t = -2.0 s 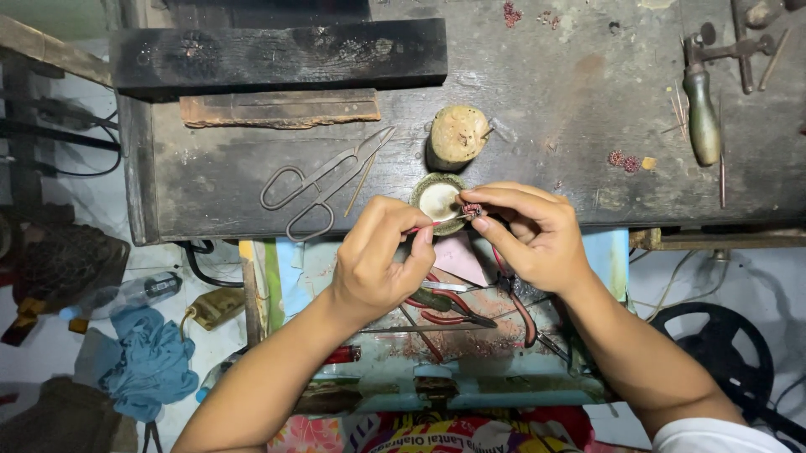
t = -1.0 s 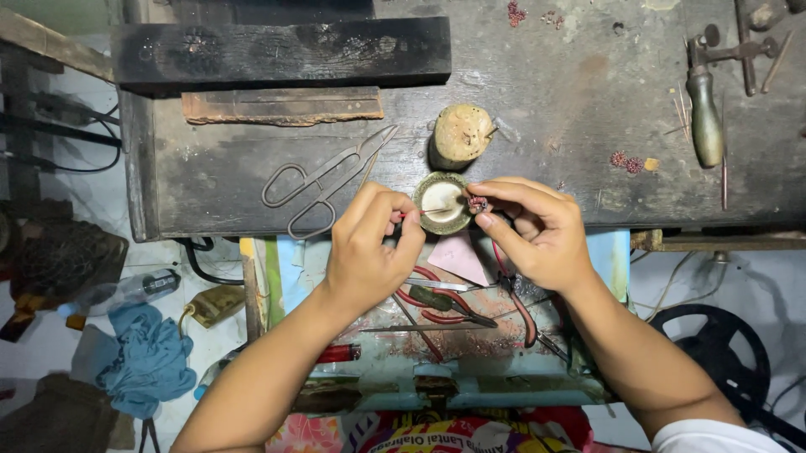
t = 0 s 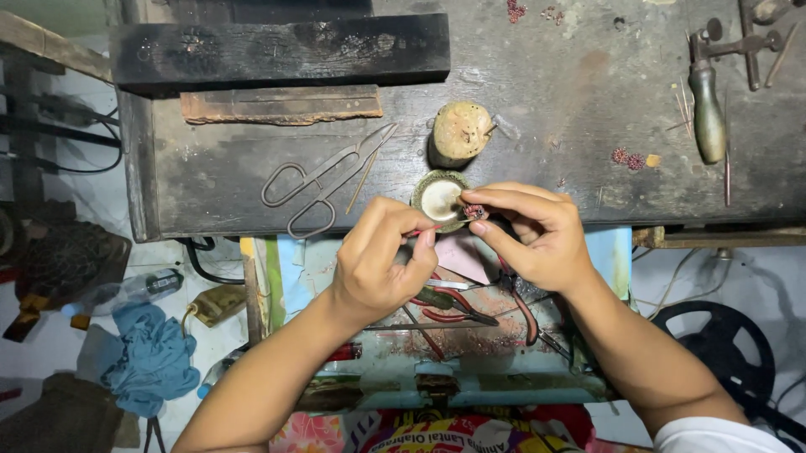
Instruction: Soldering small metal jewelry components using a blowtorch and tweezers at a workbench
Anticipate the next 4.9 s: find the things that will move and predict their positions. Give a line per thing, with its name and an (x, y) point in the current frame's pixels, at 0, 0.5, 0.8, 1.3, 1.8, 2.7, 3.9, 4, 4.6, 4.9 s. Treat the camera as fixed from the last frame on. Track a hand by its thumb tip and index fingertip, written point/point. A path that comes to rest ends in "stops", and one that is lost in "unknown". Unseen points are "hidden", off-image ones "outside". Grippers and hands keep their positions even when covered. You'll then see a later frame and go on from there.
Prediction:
small copper jewelry piece: (474, 211) (473, 215) (472, 213) (473, 212) (478, 207) (475, 213) (480, 221) stops
thin red-handled applicator: (441, 224) (440, 225) (439, 224) (420, 223) (424, 210) (442, 226) (419, 213) (420, 213) (419, 218) (433, 243)
left hand: (429, 229)/(430, 227) (428, 228)/(433, 226) (428, 229)/(432, 227) (410, 220)/(413, 224) (410, 208)/(409, 215) (428, 229)/(431, 229) (402, 211)/(406, 217) (405, 210)/(408, 216) (408, 215)/(408, 224) (411, 246)/(413, 250)
right hand: (470, 221)/(468, 199) (469, 223)/(465, 202) (468, 222)/(463, 200) (469, 222)/(465, 199) (471, 220)/(473, 196) (469, 224)/(468, 200) (488, 222)/(480, 208) (489, 224)/(481, 209) (495, 233)/(493, 212) (486, 234)/(488, 216)

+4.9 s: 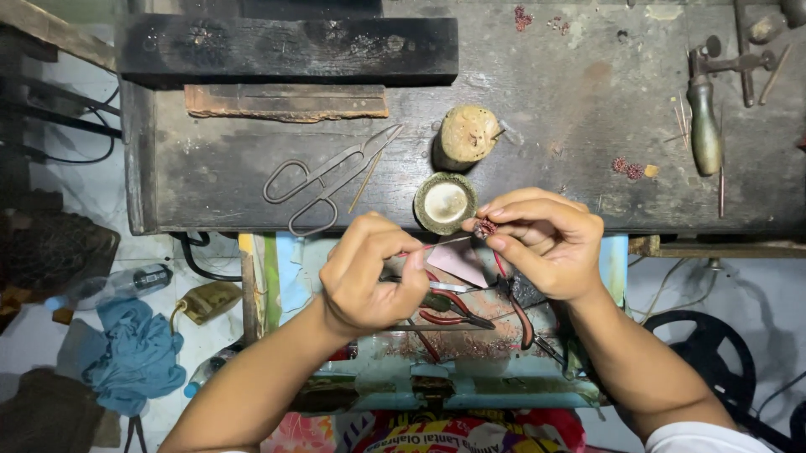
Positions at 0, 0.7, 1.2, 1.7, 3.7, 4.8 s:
small copper jewelry piece: (484, 229) (485, 230) (486, 231) (482, 230) (590, 210) (533, 263)
thin red-handled applicator: (441, 244) (445, 240) (447, 241) (426, 208) (431, 223) (431, 223)
left hand: (418, 246)/(420, 250) (429, 247)/(429, 248) (433, 247)/(432, 249) (412, 209)/(412, 213) unknown
right hand: (490, 237)/(492, 219) (477, 244)/(493, 227) (478, 243)/(492, 229) (476, 241)/(493, 230) (577, 215)/(692, 165) (510, 262)/(571, 195)

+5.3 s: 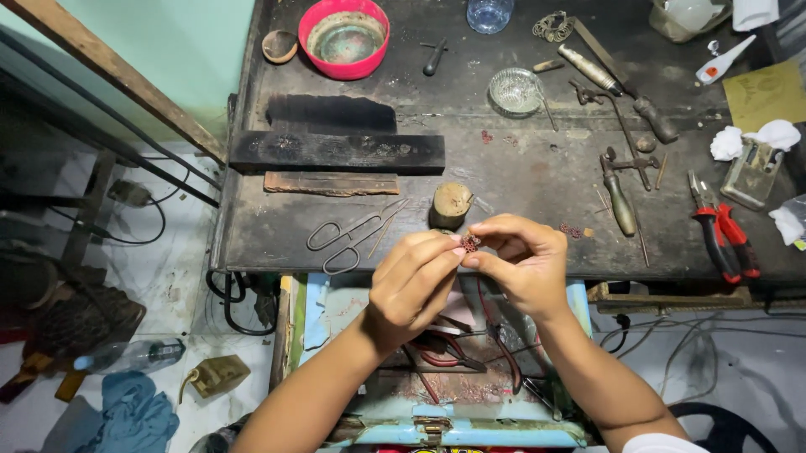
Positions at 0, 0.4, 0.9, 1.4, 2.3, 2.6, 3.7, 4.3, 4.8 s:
small copper jewelry piece: (470, 244) (461, 241) (377, 169) (376, 162) (374, 151) stops
light blue workbench drawer: (431, 359) (431, 359) (431, 359) (431, 359) (431, 359) (431, 359) (432, 332) (426, 316) (431, 314)
left hand: (458, 268)/(465, 255) (450, 263)/(458, 250) (376, 180)/(381, 178) (370, 158)/(374, 155) (377, 159)/(366, 155) (378, 162)/(367, 156) (411, 396)/(403, 376) (141, 214)/(140, 206) (167, 197)/(176, 205)
right hand: (464, 260)/(475, 231) (458, 257)/(466, 230) (464, 231)/(465, 217) (467, 228)/(466, 218) (463, 237)/(461, 225) (465, 238)/(464, 227) (497, 338)/(498, 357) (385, 351)/(384, 336) (386, 351)/(388, 340)

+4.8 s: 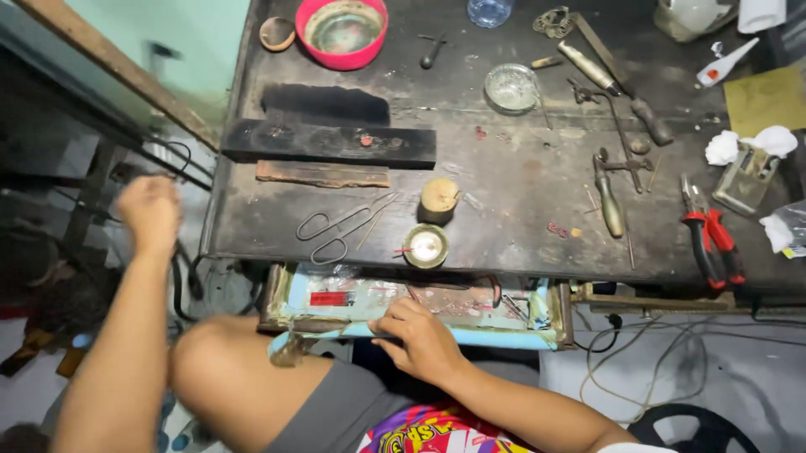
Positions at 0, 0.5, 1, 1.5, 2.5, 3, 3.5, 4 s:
metal blowtorch with hose: (159, 157) (194, 281) (267, 326) (422, 281) (404, 255) (403, 263) (392, 251) (391, 253)
red lighter: (331, 298) (331, 298) (331, 298) (338, 307) (324, 237) (347, 215) (345, 230) (353, 240)
left hand: (163, 182)/(172, 190) (239, 308)/(245, 318) (285, 332)/(293, 345) (338, 301)/(335, 300) (331, 192)/(350, 231) (356, 175)/(364, 199) (353, 202)/(367, 236) (358, 216)/(376, 243)
right hand: (371, 340)/(374, 329) (337, 372)/(334, 325) (318, 356)/(312, 344) (413, 337)/(397, 335) (400, 335)/(414, 287) (396, 331)/(417, 277) (382, 323)/(409, 266) (378, 322)/(404, 264)

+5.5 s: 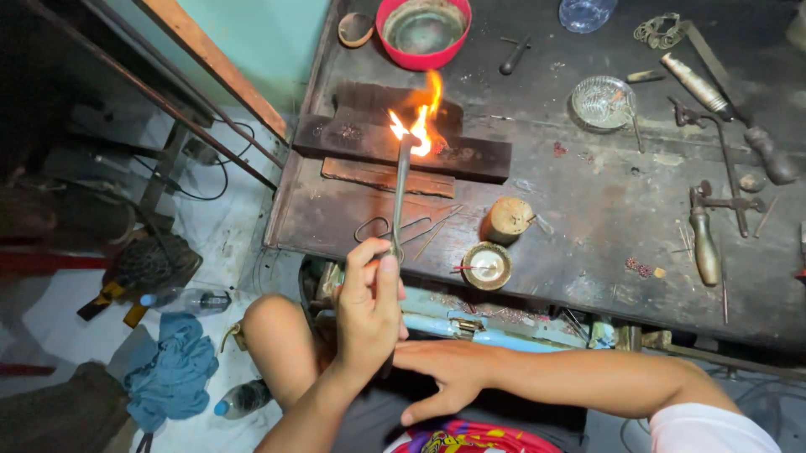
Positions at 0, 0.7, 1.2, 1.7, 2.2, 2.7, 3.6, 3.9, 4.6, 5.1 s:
metal blowtorch with hose: (397, 233) (400, 234) (399, 221) (410, 221) (411, 230) (401, 232) (404, 225) stops
right hand: (406, 420)/(374, 370) (414, 391)/(392, 351) (413, 391)/(393, 346) (411, 371)/(410, 337) (411, 372)/(394, 328) (411, 375)/(394, 330) (410, 376)/(405, 340) stops

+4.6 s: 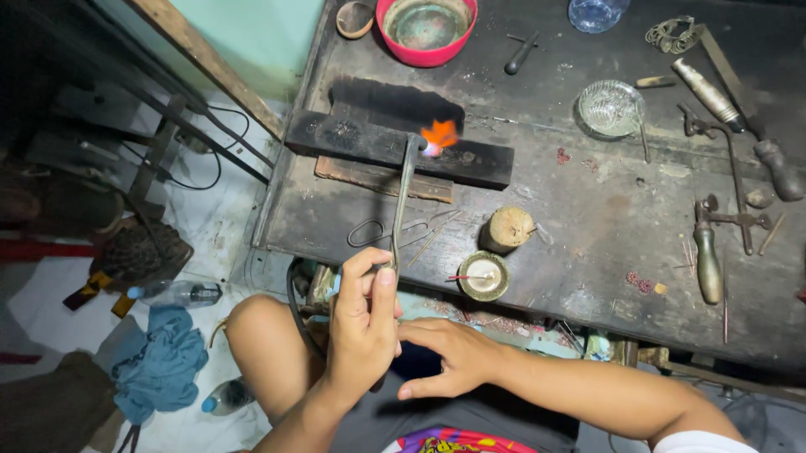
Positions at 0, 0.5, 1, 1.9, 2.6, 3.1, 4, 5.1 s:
right hand: (400, 398)/(395, 355) (400, 398)/(398, 357) (401, 398)/(394, 355) (401, 396)/(388, 351) (401, 396)/(392, 354) (400, 396)/(389, 352) (402, 394)/(383, 337) (401, 394)/(380, 313)

